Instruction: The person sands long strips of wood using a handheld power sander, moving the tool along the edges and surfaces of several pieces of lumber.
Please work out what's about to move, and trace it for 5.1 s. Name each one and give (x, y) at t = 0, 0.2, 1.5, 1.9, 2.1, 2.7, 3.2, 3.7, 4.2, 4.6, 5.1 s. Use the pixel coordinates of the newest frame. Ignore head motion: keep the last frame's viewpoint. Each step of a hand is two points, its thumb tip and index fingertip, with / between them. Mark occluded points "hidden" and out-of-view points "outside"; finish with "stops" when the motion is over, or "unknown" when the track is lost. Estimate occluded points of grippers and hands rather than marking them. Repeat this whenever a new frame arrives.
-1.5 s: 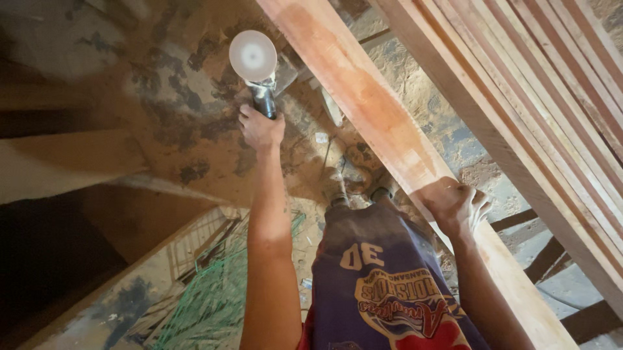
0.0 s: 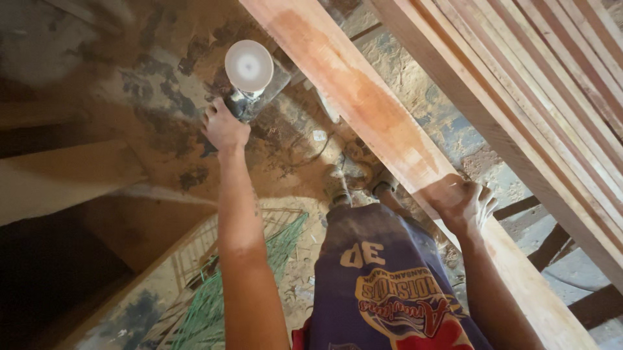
handheld disc sander: (244, 87) (247, 88) (245, 98) (245, 98) (245, 98) (245, 98) (245, 98) (245, 98) (245, 98) (245, 98) (185, 85)
wooden plank with orange stain: (397, 141) (400, 143) (410, 206) (509, 156) (538, 125) (578, 116) (514, 138) (519, 127) (569, 166) outside outside
left hand: (243, 122)/(218, 98) (248, 119)/(219, 99) (356, 158)/(361, 150) (440, 85)/(445, 81) (486, 47)/(491, 44) (450, 41)/(451, 41) (390, 68)/(396, 67) (460, 88)/(457, 87) (545, 118)/(514, 122) (460, 135)/(456, 129) (201, 113)/(147, 81)
right hand: (427, 200)/(467, 186) (428, 202)/(468, 185) (472, 277)/(479, 259) (543, 263)/(557, 255) (581, 243)/(601, 235) (609, 175)/outside (542, 166)/(543, 170) (561, 197)/(567, 198) (599, 243)/(615, 248) (573, 238)/(592, 244) (521, 243)/(555, 225)

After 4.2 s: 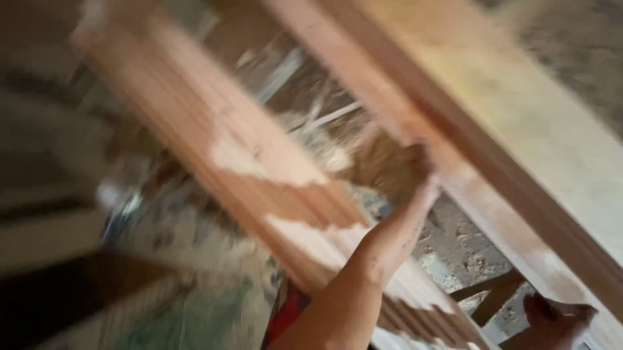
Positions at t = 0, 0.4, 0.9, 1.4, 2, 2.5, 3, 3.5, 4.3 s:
handheld disc sander: (119, 209) (119, 209) (131, 141) (168, 180) outside outside outside outside outside
wooden plank with orange stain: (477, 199) outside stops
grooved wooden plank: (292, 267) (292, 267) (292, 267) (292, 267) (292, 267) (292, 267) (414, 137) (410, 140) (493, 181)
left hand: (473, 148)/(453, 151) (335, 178)/(331, 173) (185, 160)/(148, 142) (234, 192)/(231, 180) (399, 336)/(420, 294) outside/(441, 323) (429, 135)/(425, 118) (420, 147)/(423, 136) (503, 210)/(539, 196)
right hand: (556, 280)/(580, 287) (508, 272)/(531, 280) (439, 272)/(465, 257) (370, 240)/(390, 222) (439, 322)/(456, 282) outside/(505, 338) outside/(515, 343) outside outside

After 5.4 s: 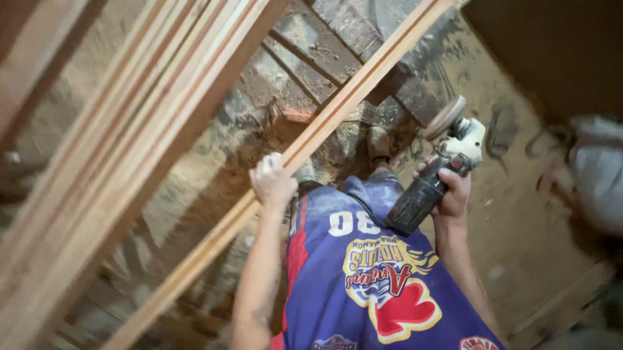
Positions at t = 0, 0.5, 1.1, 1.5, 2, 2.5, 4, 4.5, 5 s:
handheld disc sander: (445, 163) (369, 140) (383, 115) (408, 87) (416, 72) (387, 102) (472, 48) (413, 97) (322, 174)
grooved wooden plank: (282, 170) (272, 199) stops
left hand: (286, 174)/(279, 157) (421, 178)/(393, 162) (433, 145)/(416, 125) (457, 120)/(438, 94) (455, 116)/(437, 100) (448, 125)/(435, 108) (525, 90)/(504, 66) (459, 147)/(437, 110) (382, 203)/(362, 186)
right hand: (445, 173)/(443, 153) (375, 165)/(381, 117) (384, 138)/(387, 87) (407, 106)/(415, 52) (403, 92)/(428, 39) (398, 121)/(398, 67) (471, 72)/(494, 7) (408, 120)/(427, 70) (325, 201)/(320, 160)

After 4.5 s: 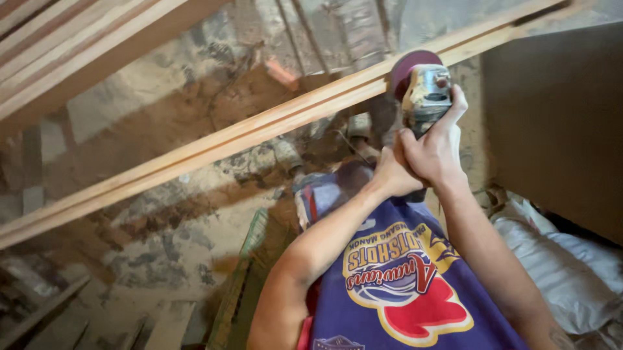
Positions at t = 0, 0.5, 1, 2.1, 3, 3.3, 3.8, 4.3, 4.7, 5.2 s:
handheld disc sander: (426, 105) (294, 131) (274, 149) (451, 110) (212, 156) (232, 151) (418, 194) (408, 178) (354, 160) (270, 125)
grooved wooden plank: (229, 141) (229, 141) (229, 141) (229, 141) (229, 141) (229, 141) (227, 126) (230, 105) (220, 126) (228, 125)
left hand: (434, 177)/(437, 132) (335, 192)/(326, 165) (331, 195)/(323, 173) (449, 183)/(459, 140) (285, 203)/(276, 184) (299, 196)/(288, 172) (230, 179)/(202, 110) (193, 138)/(163, 109) (198, 139)/(169, 126) (193, 151)/(177, 127)
right hand: (409, 125)/(462, 85) (282, 161)/(304, 114) (269, 184)/(276, 129) (437, 130)/(490, 98) (215, 187)/(211, 133) (236, 185)/(229, 128) (405, 207)/(455, 170) (394, 195)/(440, 160) (346, 177)/(381, 135) (269, 153)/(288, 102)

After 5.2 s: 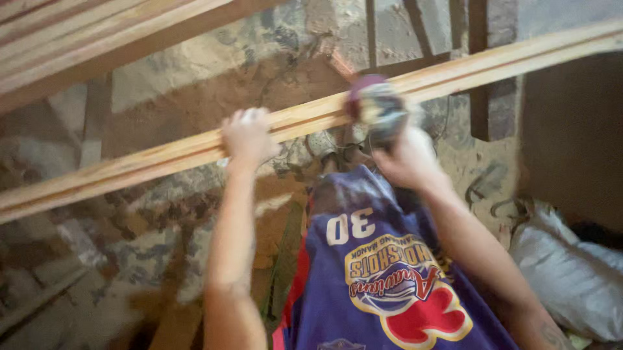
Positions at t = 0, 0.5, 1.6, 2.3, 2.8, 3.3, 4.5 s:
handheld disc sander: (382, 119) (468, 103) (343, 123) (318, 145) (389, 138) (451, 128) (433, 136)
left hand: (276, 145)/(265, 119) (275, 138)/(262, 128) (316, 195)/(291, 163) (368, 202)/(355, 176) (423, 201)/(413, 175) (449, 188)/(446, 168) (450, 203)/(445, 176)
right hand: (378, 147)/(406, 96) (453, 125)/(499, 71) (337, 148)/(367, 95) (299, 171)/(328, 122) (379, 165)/(413, 114) (441, 143)/(489, 111) (426, 159)/(470, 115)

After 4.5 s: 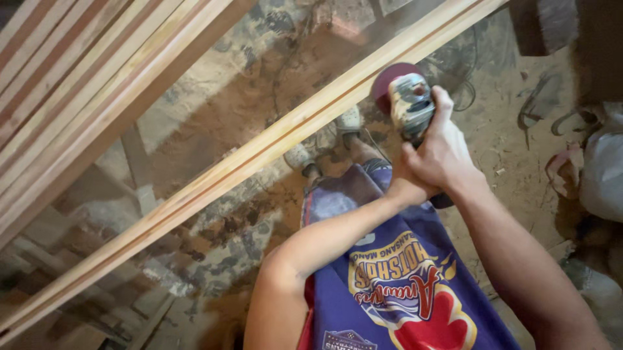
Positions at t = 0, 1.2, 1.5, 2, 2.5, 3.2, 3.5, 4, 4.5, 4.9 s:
handheld disc sander: (413, 115) (210, 182) (213, 192) (301, 157) (370, 113) (159, 222) (203, 206) (293, 170) (313, 156) (203, 206)
left hand: (449, 181)/(439, 152) (268, 226)/(231, 195) (280, 226)/(253, 203) (350, 215)/(319, 176) (388, 187)/(361, 137) (235, 244)/(200, 219) (270, 244)/(240, 216) (333, 225)/(303, 184) (336, 227)/(310, 172) (265, 252)/(241, 221)
right hand: (408, 143)/(443, 86) (210, 208)/(212, 186) (206, 224)/(210, 198) (295, 185)/(298, 169) (359, 132)/(359, 130) (156, 252)/(156, 224) (199, 237)/(203, 214) (284, 193)/(287, 180) (307, 176)/(307, 166) (197, 238)/(200, 216)

